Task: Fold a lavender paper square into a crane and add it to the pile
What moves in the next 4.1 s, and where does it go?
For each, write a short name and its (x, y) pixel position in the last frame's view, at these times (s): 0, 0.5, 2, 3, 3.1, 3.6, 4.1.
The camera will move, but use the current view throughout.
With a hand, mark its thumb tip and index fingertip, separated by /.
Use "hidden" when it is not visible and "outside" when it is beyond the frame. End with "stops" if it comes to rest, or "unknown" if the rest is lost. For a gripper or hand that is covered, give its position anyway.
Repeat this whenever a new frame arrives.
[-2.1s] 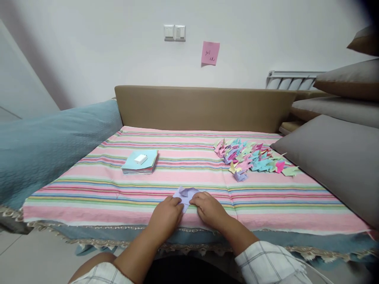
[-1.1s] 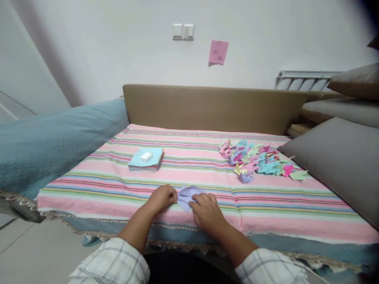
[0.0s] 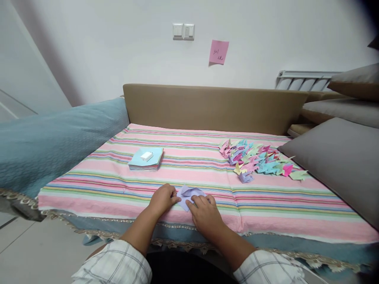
left hand: (178, 198)/(175, 199) (172, 203)/(178, 202) (185, 217)/(194, 203) (186, 215)/(194, 202) stops
right hand: (191, 211)/(186, 201) (191, 211)/(185, 201) (194, 201)/(195, 205) (201, 195)/(203, 194) stops

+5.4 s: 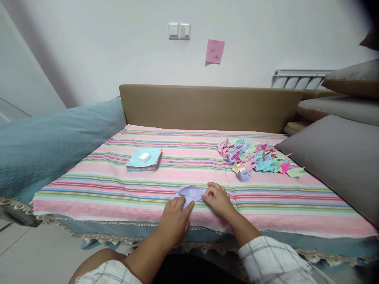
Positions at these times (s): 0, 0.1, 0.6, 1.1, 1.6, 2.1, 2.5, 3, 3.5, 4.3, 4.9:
left hand: (186, 218)/(194, 202) (186, 217)/(194, 202) (193, 208)/(192, 203) (187, 199)/(190, 199) (186, 201)/(192, 201) (188, 196)/(188, 198) (189, 203)/(190, 200) (185, 196)/(182, 200) (185, 199)/(180, 201) (180, 200)/(181, 201) (175, 193)/(177, 193)
right hand: (204, 194)/(206, 197) (205, 189)/(203, 194) (202, 195)/(196, 194) (200, 195)/(196, 194) (201, 203)/(198, 200) (197, 205)/(196, 202) (194, 205)/(192, 202) (192, 195)/(194, 197) (192, 197)/(195, 197) (192, 197)/(191, 196) (192, 197)/(192, 196)

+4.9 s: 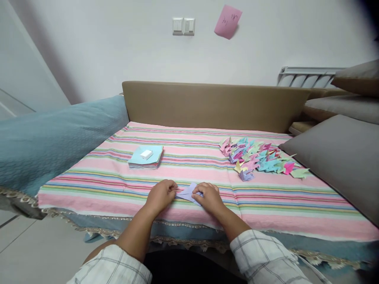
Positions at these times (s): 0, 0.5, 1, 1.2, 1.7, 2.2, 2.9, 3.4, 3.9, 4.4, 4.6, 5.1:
lavender folded paper: (189, 192) (190, 192) (194, 189) (191, 189) (191, 191) (194, 192) stops
right hand: (193, 195)/(193, 194) (193, 196)/(193, 194) (194, 195)/(193, 194) (193, 195)/(193, 194) (194, 194)/(194, 194) (200, 191)/(200, 193) (205, 195)/(201, 192) (208, 192)/(202, 193) (208, 192)/(205, 190) (201, 191)/(205, 187) (201, 192)/(206, 188) (211, 185)/(207, 184)

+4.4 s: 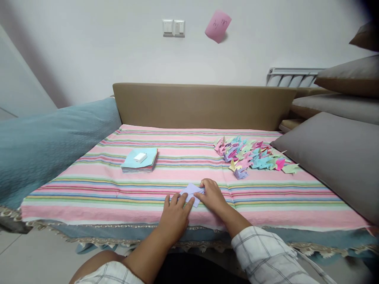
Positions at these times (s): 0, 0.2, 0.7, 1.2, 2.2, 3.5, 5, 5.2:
left hand: (188, 218)/(195, 199) (188, 218)/(195, 199) (187, 218)/(195, 199) (187, 218)/(194, 198) (189, 220)/(193, 195) (188, 221)/(193, 195) (184, 220)/(187, 192) (177, 219)/(183, 194)
right hand: (197, 192)/(201, 188) (197, 193)/(202, 189) (207, 186)/(203, 185) (200, 192)/(197, 189) (199, 193)/(198, 194) (198, 196)/(191, 190) (195, 197)/(189, 188) (195, 199)/(189, 189)

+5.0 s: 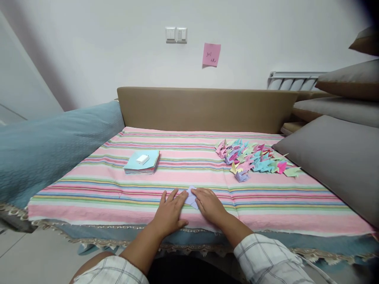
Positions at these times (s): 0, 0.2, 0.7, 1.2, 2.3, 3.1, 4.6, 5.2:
left hand: (185, 222)/(188, 194) (178, 221)/(184, 196) (168, 222)/(176, 201) (179, 229)/(189, 205) (178, 207)/(184, 201) (180, 198)/(182, 202) (184, 202)/(188, 200) (185, 205)/(191, 201)
right hand: (197, 199)/(191, 190) (196, 201)/(190, 191) (192, 218)/(187, 202) (194, 217)/(187, 202) (193, 217)/(187, 202) (199, 208)/(191, 194) (199, 199)/(196, 197) (201, 194)/(197, 193)

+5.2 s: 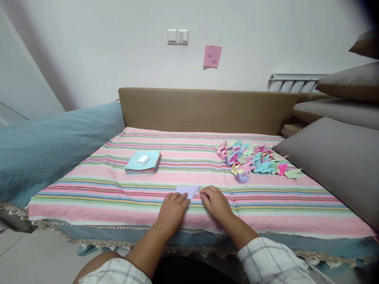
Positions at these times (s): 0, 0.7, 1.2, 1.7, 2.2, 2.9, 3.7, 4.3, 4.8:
lavender folded paper: (188, 192) (181, 195) (181, 195) (181, 197) (181, 198) (180, 200) (182, 200) (180, 201) (183, 199)
left hand: (185, 206)/(192, 202) (170, 198)/(176, 189) (169, 197)/(176, 189) (173, 200)/(176, 199) (174, 202)/(179, 199) (177, 202)/(181, 189) (180, 196)/(184, 191) (182, 219)/(186, 190) (185, 210)/(187, 190)
right hand: (202, 195)/(198, 194) (191, 204)/(187, 198) (191, 202)/(188, 198) (187, 200)/(186, 198) (186, 204)/(184, 197) (186, 205)/(184, 199) stops

